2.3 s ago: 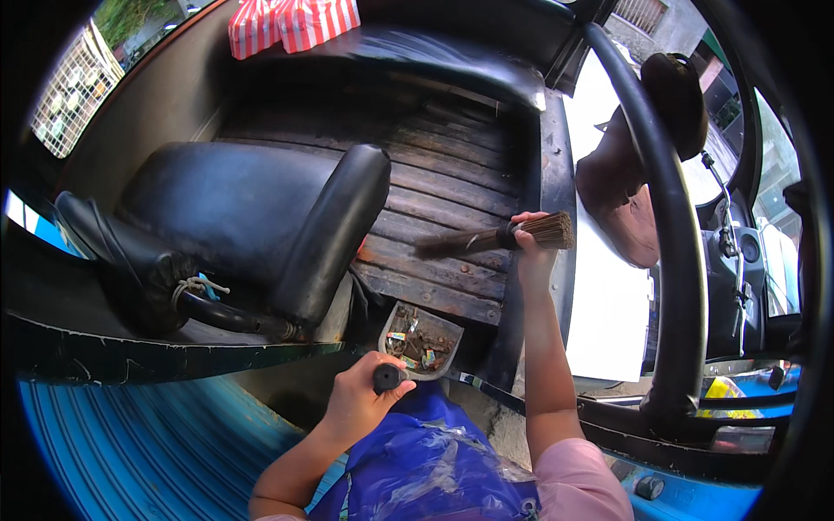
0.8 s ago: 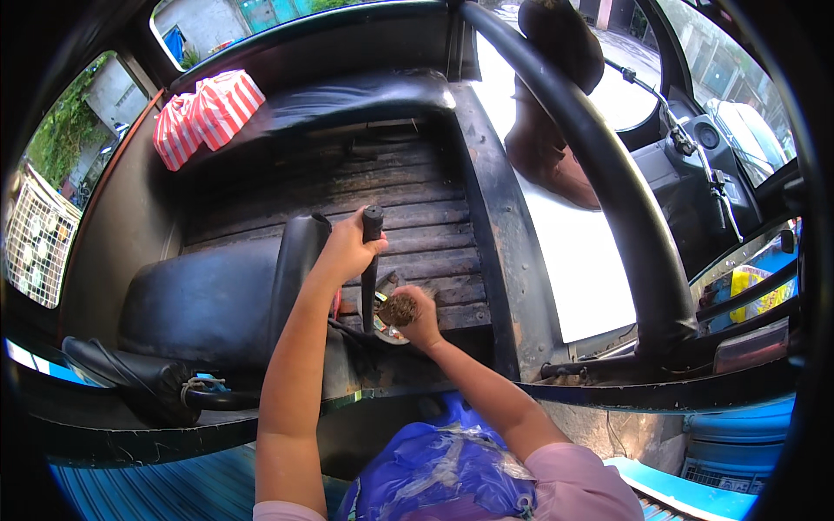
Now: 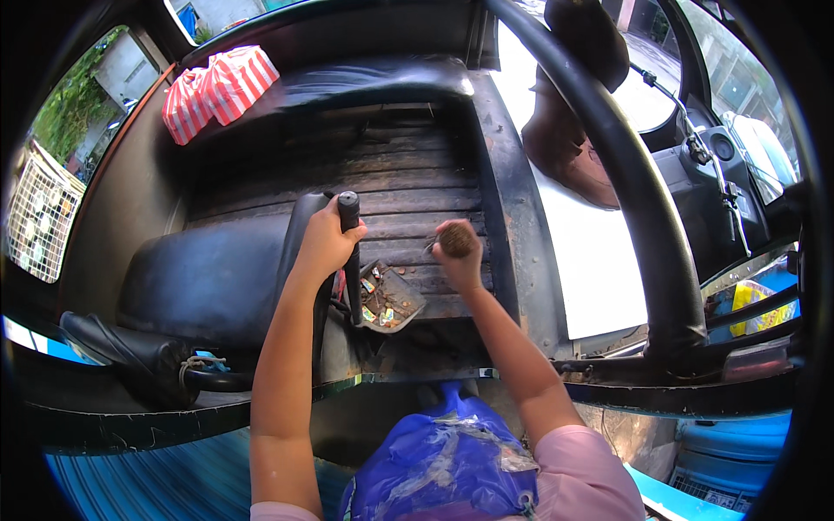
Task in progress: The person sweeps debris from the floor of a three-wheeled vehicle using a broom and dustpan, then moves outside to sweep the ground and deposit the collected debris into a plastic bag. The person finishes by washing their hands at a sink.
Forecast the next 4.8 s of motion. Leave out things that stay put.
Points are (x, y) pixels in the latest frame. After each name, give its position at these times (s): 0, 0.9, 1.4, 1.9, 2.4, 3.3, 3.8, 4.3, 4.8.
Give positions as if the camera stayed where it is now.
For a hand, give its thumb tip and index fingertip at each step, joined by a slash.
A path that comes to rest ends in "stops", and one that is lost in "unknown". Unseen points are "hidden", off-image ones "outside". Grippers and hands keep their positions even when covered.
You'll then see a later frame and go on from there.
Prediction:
short brown stick broom: (451, 242) (435, 236) (428, 242) (419, 254) (434, 272) (454, 247) (439, 259) (430, 269) (473, 254)
gray dustpan with long black handle: (383, 300) (400, 320) (406, 319) (408, 323) (410, 326) (403, 316) (409, 325) (414, 339) (397, 323)
left hand: (364, 232)/(352, 218) (354, 233)/(333, 225) (380, 241)/(356, 230) (376, 255)/(355, 249) (376, 289)/(357, 281) (377, 292)/(358, 292) (376, 319)/(358, 320) (386, 318)/(363, 316) (371, 311)/(347, 306)
right hand: (434, 247)/(444, 233) (421, 246)/(427, 231) (419, 255)/(423, 238) (407, 258)/(410, 243) (430, 274)/(432, 259) (465, 255)/(475, 239) (443, 263)/(450, 244) (434, 269)/(441, 251) (496, 270)/(516, 244)

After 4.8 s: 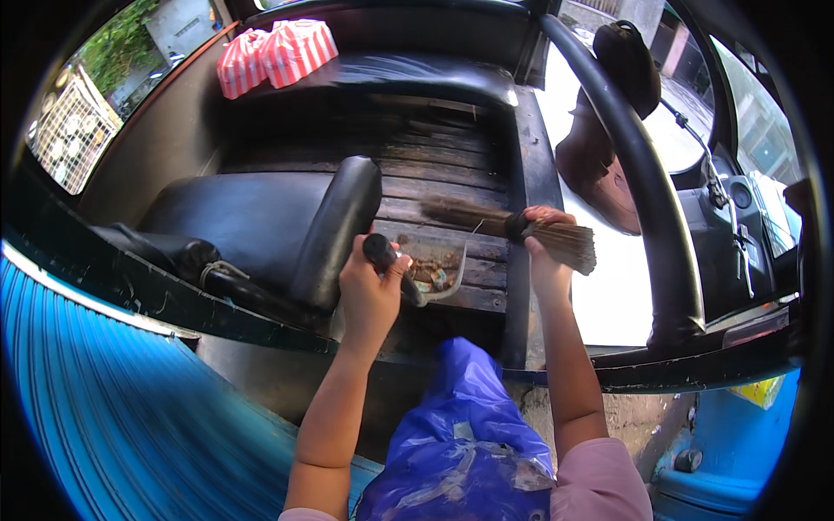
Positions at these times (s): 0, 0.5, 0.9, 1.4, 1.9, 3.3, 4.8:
short brown stick broom: (506, 224) (537, 201) (514, 180) (495, 179) (418, 173) (378, 109) (374, 119)
gray dustpan with long black handle: (427, 271) (448, 195) (448, 109) (398, 81) (354, 102) (287, 110) (265, 104)
left hand: (407, 256)/(384, 246) (435, 185)/(420, 180) (438, 120)/(425, 117) (396, 99)/(381, 96) (392, 111)/(377, 106) (332, 96)/(315, 95) (289, 95)/(283, 91)
right hand: (523, 242)/(544, 220) (549, 209)/(571, 196) (510, 191)/(524, 173) (522, 177)/(514, 183) (420, 169)/(416, 191) (392, 109)/(387, 106) (395, 117)/(399, 114)

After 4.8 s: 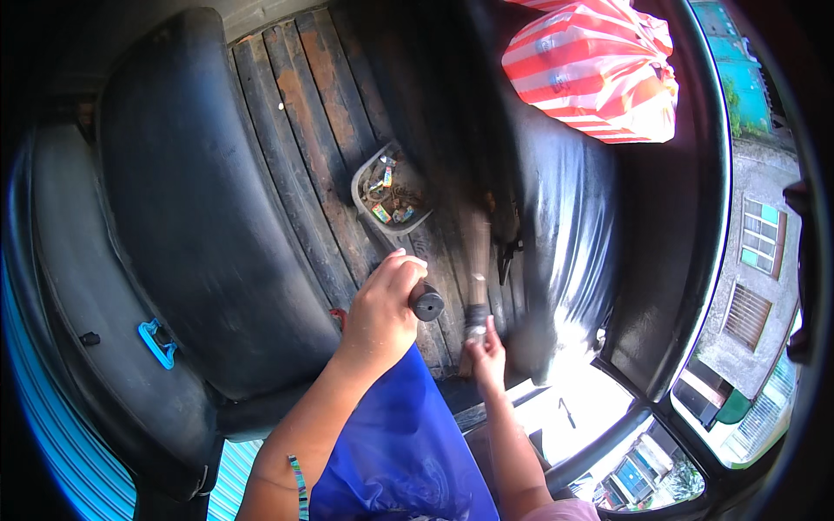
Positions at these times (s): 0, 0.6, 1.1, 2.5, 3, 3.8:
short brown stick broom: (478, 280) (498, 291) (496, 286) (480, 200) (496, 223) (447, 203)
gray dustpan with long black handle: (391, 195) (388, 204) (417, 206) (381, 141) (379, 147) (345, 162)
left hand: (414, 289)/(421, 273) (426, 310)/(431, 294) (442, 301)/(455, 287) (405, 217)/(396, 198) (397, 255)/(385, 235) (383, 287)/(363, 274)
right hand: (469, 341)/(488, 318) (485, 341)/(505, 317) (486, 318)/(504, 301) (526, 273)/(521, 231) (510, 274)/(520, 236) (491, 282)/(491, 241)

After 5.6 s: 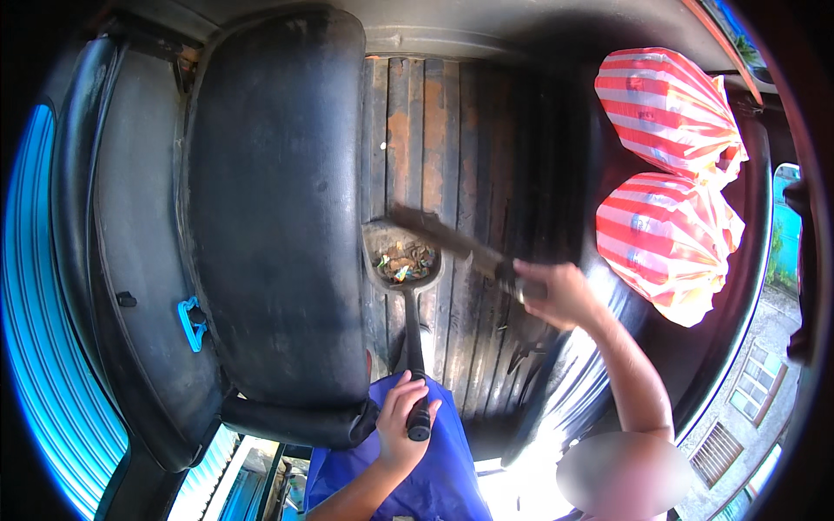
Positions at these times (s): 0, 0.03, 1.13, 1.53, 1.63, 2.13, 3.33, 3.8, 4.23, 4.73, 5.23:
short brown stick broom: (469, 251) (467, 229) (449, 274) (421, 117) (396, 137) (440, 210) (423, 334) (464, 299) (545, 341) (526, 384) (513, 388)
gray dustpan with long black handle: (404, 262) (403, 262) (411, 308) (418, 313) (415, 314) (415, 310) (419, 355) (424, 400) (432, 402) (427, 416) (410, 436)
left hand: (441, 400)/(427, 388) (440, 403)/(427, 393) (423, 434)/(408, 424) (415, 455)/(400, 448) (410, 455)/(394, 450) (407, 458)/(393, 450) (434, 458)/(424, 453) (435, 476)/(428, 471) (440, 482)/(437, 477) (447, 458)/(448, 454) (436, 470)/(437, 466)
right hand: (519, 298)/(507, 265) (519, 276)/(508, 244) (508, 317)/(490, 287) (441, 164)/(440, 135) (419, 187)/(417, 154) (485, 240)/(469, 214) (473, 361)/(456, 336) (501, 354)/(500, 321) (537, 385)/(548, 366) (514, 416)/(528, 398) (505, 416)/(518, 394)

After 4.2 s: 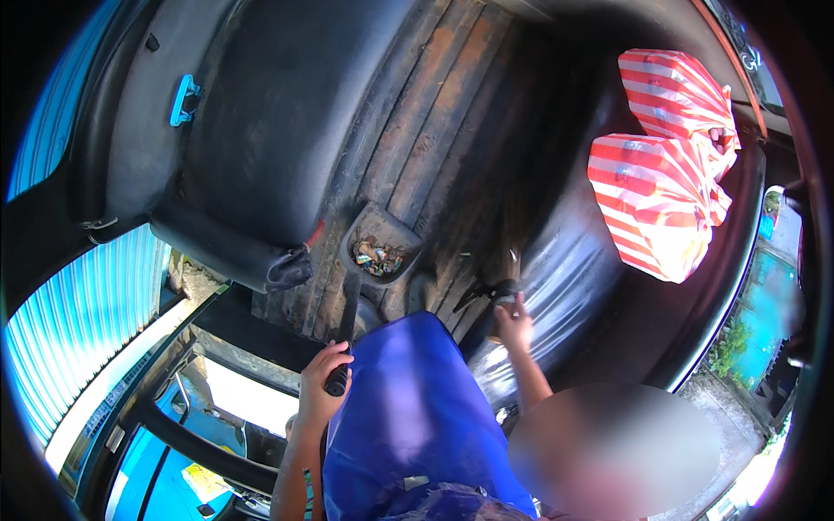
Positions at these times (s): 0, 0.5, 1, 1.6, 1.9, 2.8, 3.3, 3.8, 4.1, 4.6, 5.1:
short brown stick broom: (511, 267) (478, 309) (462, 310) (399, 304) (402, 336) (344, 357) (312, 348) (297, 345) (312, 316) (287, 318) (290, 330)
gray dustpan with long black handle: (379, 251) (371, 252) (340, 278) (299, 312) (262, 333) (243, 344) (234, 343) (216, 342) (210, 341) (209, 344) (223, 363)
left hand: (351, 370)/(351, 357) (372, 329)/(375, 321) (351, 349)/(356, 341) (311, 378)/(313, 370) (265, 394)/(267, 385) (262, 371)/(258, 366) (254, 371)/(250, 366) (228, 363)/(223, 358) (215, 360)/(209, 352) (213, 360)/(207, 355) (233, 387)/(227, 383)
right hand: (490, 313)/(506, 299) (455, 341)/(473, 331) (445, 340)/(464, 323) (400, 348)/(417, 327) (393, 376)/(414, 360) (350, 375)/(355, 375) (336, 377)/(338, 370) (324, 375)/(327, 367) (324, 345)/(329, 337) (310, 352)/(325, 326) (320, 354)/(321, 322)

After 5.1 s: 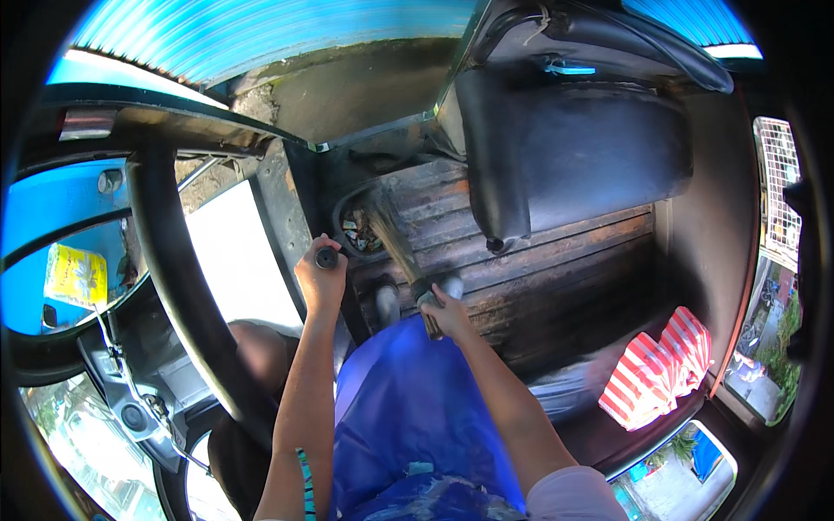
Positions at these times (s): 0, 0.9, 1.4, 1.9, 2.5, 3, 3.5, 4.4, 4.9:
short brown stick broom: (405, 260) (416, 265) (414, 284) (416, 264) (419, 233) (446, 268) (430, 310) (441, 153) (387, 60)
gray dustpan with long black handle: (361, 227) (364, 254) (368, 294) (375, 301) (391, 308) (398, 329) (401, 350) (358, 239) (298, 73)
left hand: (337, 258)/(334, 247) (348, 300)/(341, 296) (370, 339)/(360, 341) (390, 359)/(384, 362) (405, 388)/(397, 388) (410, 409)/(401, 408) (413, 421)/(406, 422) (394, 366)/(386, 366) (315, 143)/(304, 148)
right hand: (422, 305)/(438, 281) (446, 302)/(446, 274) (457, 312)/(451, 284) (459, 269)/(438, 248) (466, 264)/(451, 240) (490, 310)/(480, 286) (476, 330)/(462, 311) (500, 198)/(489, 163) (438, 74)/(427, 52)

